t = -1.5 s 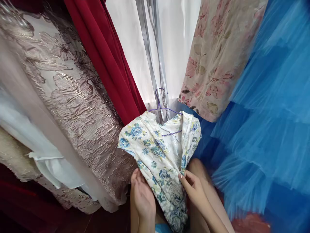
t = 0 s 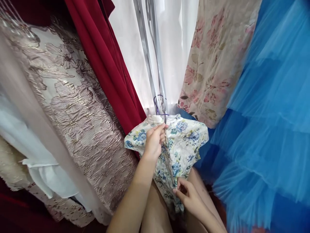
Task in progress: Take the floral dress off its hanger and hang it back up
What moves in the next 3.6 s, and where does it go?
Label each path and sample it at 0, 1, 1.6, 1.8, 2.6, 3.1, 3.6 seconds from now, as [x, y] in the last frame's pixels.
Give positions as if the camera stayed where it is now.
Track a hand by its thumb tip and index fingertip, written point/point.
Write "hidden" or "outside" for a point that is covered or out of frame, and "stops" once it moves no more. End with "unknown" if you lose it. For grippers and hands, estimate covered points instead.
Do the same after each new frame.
white dress with blue flowers: [170, 152] [166, 156] [164, 158] [162, 150] [174, 166] [181, 187] [167, 183]
left hand: [166, 123]/[167, 127] [165, 137]/[167, 139] [159, 120]/[154, 117] [131, 115]/[122, 114] [161, 162]/[160, 160] [176, 174]/[179, 169] [134, 170]/[142, 168]
right hand: [175, 191]/[180, 193] [164, 131]/[166, 138] [165, 130]/[166, 135] [170, 142]/[173, 147] [179, 184]/[179, 182] [175, 154]/[174, 160] [179, 139]/[177, 134]

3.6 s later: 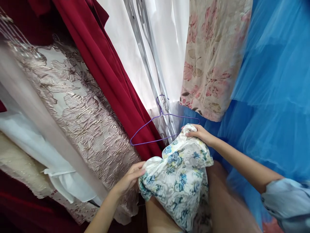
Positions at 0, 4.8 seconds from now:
white dress with blue flowers: [178, 178] [177, 165]
left hand: [146, 168]/[152, 166] [162, 179]/[160, 168]
right hand: [185, 134]/[182, 130] [182, 187]/[184, 194]

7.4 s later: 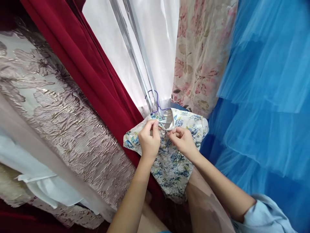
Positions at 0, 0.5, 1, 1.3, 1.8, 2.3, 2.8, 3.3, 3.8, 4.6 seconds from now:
white dress with blue flowers: [170, 154] [163, 146] [179, 146] [182, 142] [183, 145] [178, 189] [169, 174] [159, 160] [160, 162] [172, 151]
purple wire hanger: [159, 110] [159, 110] [159, 110] [159, 110] [159, 110] [159, 110] [159, 110] [159, 110] [167, 120] [160, 115]
left hand: [158, 123]/[161, 125] [121, 133]/[122, 134] [165, 153]/[163, 155] [168, 142]/[172, 147] [171, 150]/[174, 157] [167, 154]/[180, 156] [141, 170]/[143, 173] [128, 138]/[133, 137] [143, 130]/[146, 124] [136, 128]/[134, 128]
right hand: [167, 133]/[170, 136] [174, 161]/[175, 163] [180, 168]/[180, 170] [181, 163]/[179, 145] [180, 147]/[180, 140] [173, 172]/[173, 184] [187, 131]/[186, 130] [179, 135]/[179, 136] [179, 142]/[181, 143] unknown

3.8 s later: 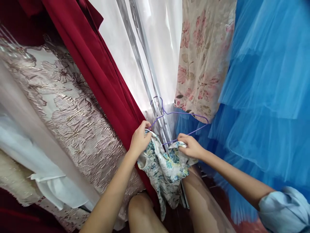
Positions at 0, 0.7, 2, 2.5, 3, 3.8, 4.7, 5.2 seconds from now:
white dress with blue flowers: [165, 165] [176, 154] hidden hidden [173, 172] [160, 167] [163, 156] [168, 161]
purple wire hanger: [172, 124] [165, 119] hidden hidden [158, 116] stops
left hand: [148, 133]/[152, 127] [142, 131]/[139, 132] unknown

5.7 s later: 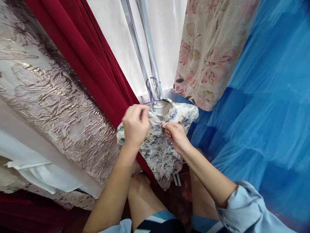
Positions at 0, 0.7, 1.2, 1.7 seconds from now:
white dress with blue flowers: [160, 141] [166, 145] [187, 176] [191, 164]
left hand: [146, 109]/[148, 110] [149, 144]/[151, 146] [175, 167]/[177, 157] [169, 172]/[169, 167]
right hand: [163, 127]/[169, 131] [172, 163]/[171, 155] [177, 149]/[178, 151] [201, 120]/[195, 123]

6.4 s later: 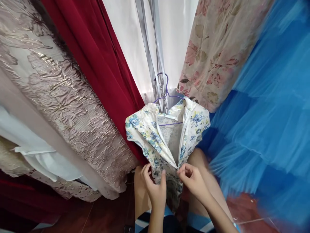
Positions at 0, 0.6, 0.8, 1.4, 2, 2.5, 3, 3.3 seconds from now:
white dress with blue flowers: [168, 142] [167, 136] [162, 134] [169, 140] [168, 133] [175, 137] [184, 124] [186, 127]
left hand: [163, 171]/[151, 166] [177, 177]/[177, 183] [173, 177]/[175, 181] [165, 127]/[165, 116] [150, 101]/[149, 104] [151, 136]/[149, 138] [183, 141]/[185, 141] [176, 141]/[172, 132]
right hand: [177, 172]/[181, 177] [180, 149]/[181, 155] [175, 121]/[175, 124] [173, 119]/[175, 125] [173, 129]/[176, 133] [174, 149]/[175, 151] [171, 144]/[169, 138] [189, 126]/[185, 128]

